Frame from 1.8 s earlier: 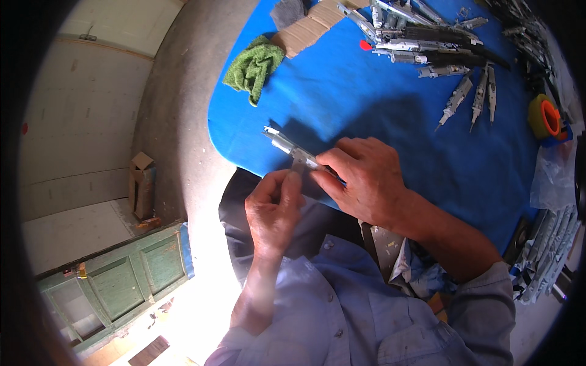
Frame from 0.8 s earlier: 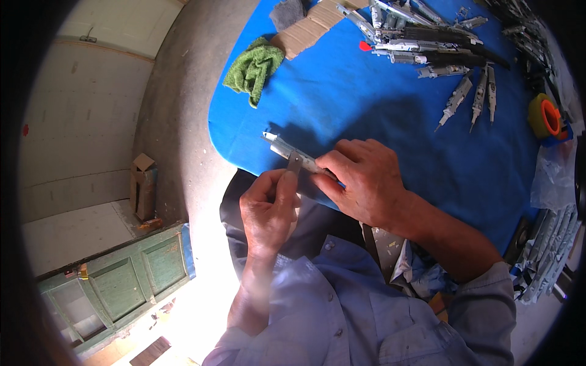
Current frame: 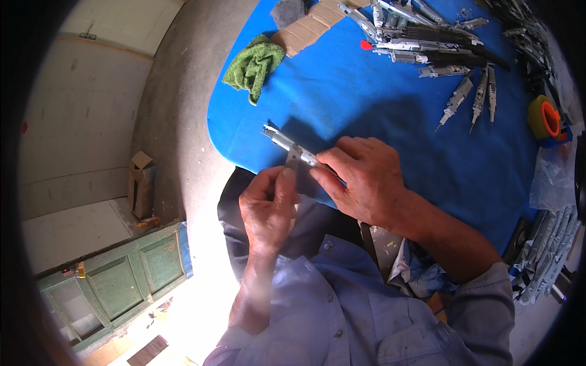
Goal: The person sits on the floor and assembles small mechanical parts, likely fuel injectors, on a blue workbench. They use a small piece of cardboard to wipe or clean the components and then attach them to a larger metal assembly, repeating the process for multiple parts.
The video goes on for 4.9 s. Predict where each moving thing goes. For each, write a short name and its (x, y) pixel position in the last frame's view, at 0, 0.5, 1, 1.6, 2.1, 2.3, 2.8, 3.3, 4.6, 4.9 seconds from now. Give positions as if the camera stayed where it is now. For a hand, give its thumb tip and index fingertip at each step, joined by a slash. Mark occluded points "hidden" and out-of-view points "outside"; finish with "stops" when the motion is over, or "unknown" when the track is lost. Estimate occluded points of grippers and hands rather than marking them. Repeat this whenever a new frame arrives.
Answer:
slender silver metal assembly: (305, 155) (298, 151) (294, 168) (300, 164) (308, 159) (312, 158) (306, 165) (303, 164) (302, 169) (302, 168)
small flat metal blade: (292, 160) (275, 164) (247, 170) (265, 170) (288, 188) (299, 186) (288, 178) (285, 161) (289, 166) (287, 166)
left hand: (290, 172)/(294, 173) (271, 175)/(277, 178) (246, 183)/(247, 181) (264, 180)/(266, 180) (285, 199)/(294, 198) (298, 199)/(306, 197) (281, 190)/(292, 193) (280, 170)/(287, 177) (283, 176)/(290, 185) (283, 176)/(289, 185)
right hand: (320, 174)/(334, 170) (322, 170)/(330, 166) (326, 168)/(318, 155) (325, 164)/(319, 146) (309, 191)/(328, 168) (310, 194)/(328, 167) (326, 181)/(322, 165) (324, 187)/(321, 169) stops

